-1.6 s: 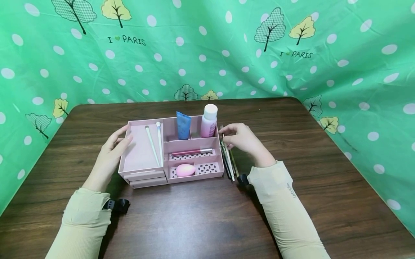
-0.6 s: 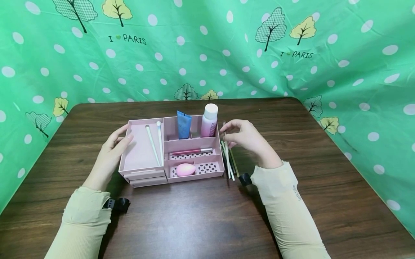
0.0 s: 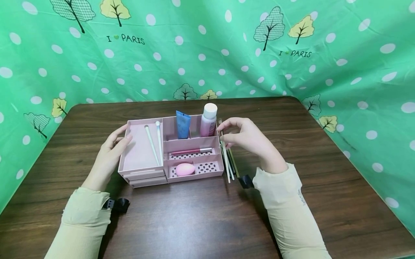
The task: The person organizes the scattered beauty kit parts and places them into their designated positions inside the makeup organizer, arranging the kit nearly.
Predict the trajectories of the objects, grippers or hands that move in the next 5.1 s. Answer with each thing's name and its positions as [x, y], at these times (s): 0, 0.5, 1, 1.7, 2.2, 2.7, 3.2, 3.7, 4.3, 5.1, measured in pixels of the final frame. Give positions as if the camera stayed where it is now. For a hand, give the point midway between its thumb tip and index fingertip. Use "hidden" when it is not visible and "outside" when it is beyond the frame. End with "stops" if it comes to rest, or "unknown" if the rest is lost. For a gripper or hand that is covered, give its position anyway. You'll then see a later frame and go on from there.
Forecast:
cream-handled makeup brush with dark tip: [224, 151] [210, 153] [182, 144] [150, 137] [143, 139] [142, 145] stops
right hand: [226, 134] [208, 136] [178, 126] [146, 114] [136, 121] [138, 131] [139, 135] [141, 133] [147, 134] [185, 145]

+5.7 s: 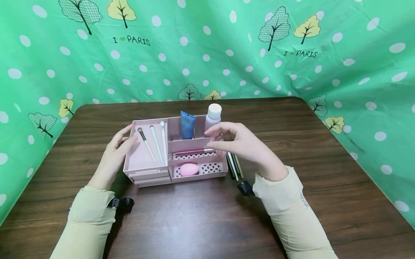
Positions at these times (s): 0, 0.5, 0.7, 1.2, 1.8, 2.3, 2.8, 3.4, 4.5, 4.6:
right hand: [214, 141] [227, 140] [233, 136] [238, 133] [241, 134] [241, 136] [240, 139] [238, 144] [239, 148] [239, 148]

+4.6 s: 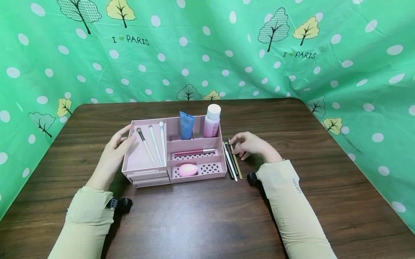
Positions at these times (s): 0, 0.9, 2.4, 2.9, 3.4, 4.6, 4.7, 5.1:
gold-handled makeup brush: [236, 160] [238, 159] [244, 150] [240, 144] [233, 143] [222, 146] stops
right hand: [238, 149] [238, 149] [245, 138] [242, 131] [235, 130] [225, 133] stops

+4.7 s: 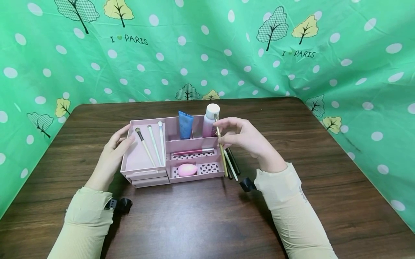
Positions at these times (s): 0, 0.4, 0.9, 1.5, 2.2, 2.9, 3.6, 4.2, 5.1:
gold-handled makeup brush: [221, 146] [223, 145] [228, 145] [236, 140] [229, 142] [209, 145] [181, 142] [157, 137] [156, 141]
right hand: [224, 133] [224, 132] [229, 132] [239, 127] [231, 128] [210, 132] [180, 129] [156, 125] [155, 128]

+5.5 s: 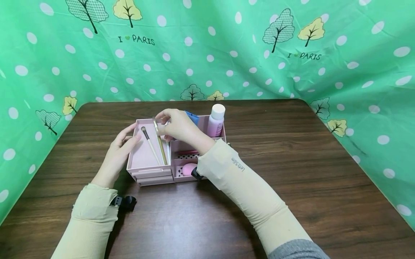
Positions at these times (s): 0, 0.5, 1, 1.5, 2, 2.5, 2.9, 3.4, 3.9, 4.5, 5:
right hand: [162, 126] [173, 126] [201, 127] [222, 131] [241, 134] [251, 136] [248, 142] [242, 152] [240, 155] stops

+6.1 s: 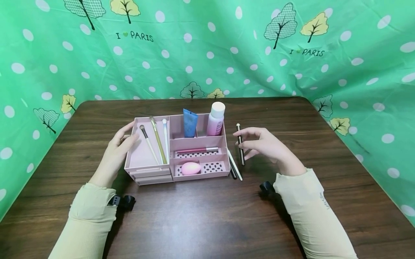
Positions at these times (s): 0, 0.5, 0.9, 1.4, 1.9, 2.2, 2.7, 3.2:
black makeup brush with pale tip: [241, 145] [238, 142] [237, 142] [237, 142] [242, 143] [243, 143] [239, 139] [223, 132]
right hand: [244, 141] [241, 138] [240, 136] [240, 136] [245, 136] [246, 135] [240, 131] [224, 126]

